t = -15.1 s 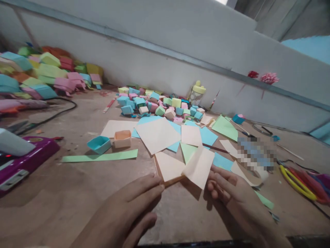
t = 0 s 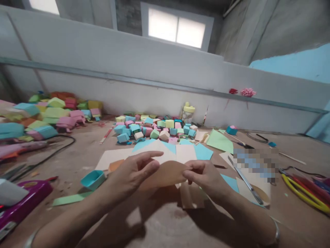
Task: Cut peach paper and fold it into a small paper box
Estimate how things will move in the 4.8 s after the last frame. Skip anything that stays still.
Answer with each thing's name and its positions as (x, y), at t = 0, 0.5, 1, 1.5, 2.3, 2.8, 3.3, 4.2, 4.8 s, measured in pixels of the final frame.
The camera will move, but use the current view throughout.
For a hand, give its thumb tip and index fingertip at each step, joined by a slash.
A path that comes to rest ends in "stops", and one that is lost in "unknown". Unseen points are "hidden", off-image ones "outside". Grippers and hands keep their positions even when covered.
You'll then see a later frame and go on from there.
creased peach paper square: (164, 175) (171, 178) (161, 160) (160, 170) (166, 197) (170, 188) (174, 166) (175, 165) (168, 182)
plain peach paper square: hidden hidden (198, 136) (175, 204) (176, 195) (177, 190) stops
left hand: (164, 164)/(165, 160) (155, 169)/(149, 178) (144, 152)/(144, 150) (153, 163)/(154, 164) (168, 183)/(164, 192) (167, 207)/(169, 172) (164, 184)/(160, 173) (159, 172)/(152, 165) (163, 177)/(163, 181)
right hand: (181, 171)/(185, 180) (186, 165)/(184, 167) (207, 143)/(205, 141) (194, 169)/(184, 165) (177, 207)/(179, 215) (179, 187)/(182, 192) (185, 172)/(186, 179) (189, 168)/(189, 171) (180, 182)/(182, 186)

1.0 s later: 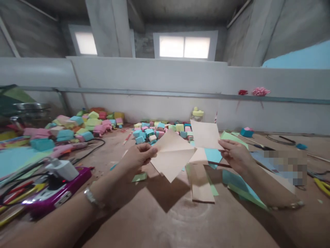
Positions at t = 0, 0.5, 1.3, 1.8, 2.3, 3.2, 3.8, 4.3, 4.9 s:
creased peach paper square: (171, 156) (170, 163) (176, 185) (179, 178) (182, 158) (183, 157) (177, 171) (177, 174) (187, 184)
plain peach paper square: (205, 135) (182, 186) (183, 181) stops
left hand: (156, 147)/(157, 148) (164, 156)/(165, 159) (178, 176)/(174, 184) (175, 190)/(179, 166) (172, 171)/(169, 163) (169, 162)/(163, 157) (172, 164)/(172, 170) (172, 167)/(173, 176) (176, 189)/(173, 195)
right hand: (215, 141)/(213, 140) (200, 160)/(189, 154) (184, 190)/(187, 200) (186, 176)/(190, 183) (191, 163)/(193, 170) (196, 160)/(196, 164) (187, 172)/(189, 176) (186, 177)/(188, 182) (189, 171)/(194, 180)

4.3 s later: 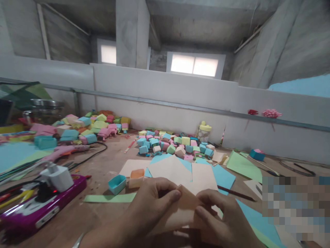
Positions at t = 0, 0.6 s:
creased peach paper square: (187, 201) (199, 218)
left hand: (181, 192)/(181, 204) (186, 223)/(181, 232)
right hand: (197, 208)/(198, 213) (203, 200)/(207, 214)

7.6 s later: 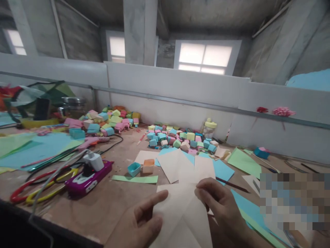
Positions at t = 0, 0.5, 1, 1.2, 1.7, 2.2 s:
creased peach paper square: (183, 216) (178, 199) (176, 200) (174, 206) (172, 199) (175, 203)
right hand: (198, 189)/(198, 193) (205, 201)/(189, 180) (190, 202)/(186, 187) (189, 208)/(184, 189) (186, 207)/(184, 206) (196, 205)/(187, 200)

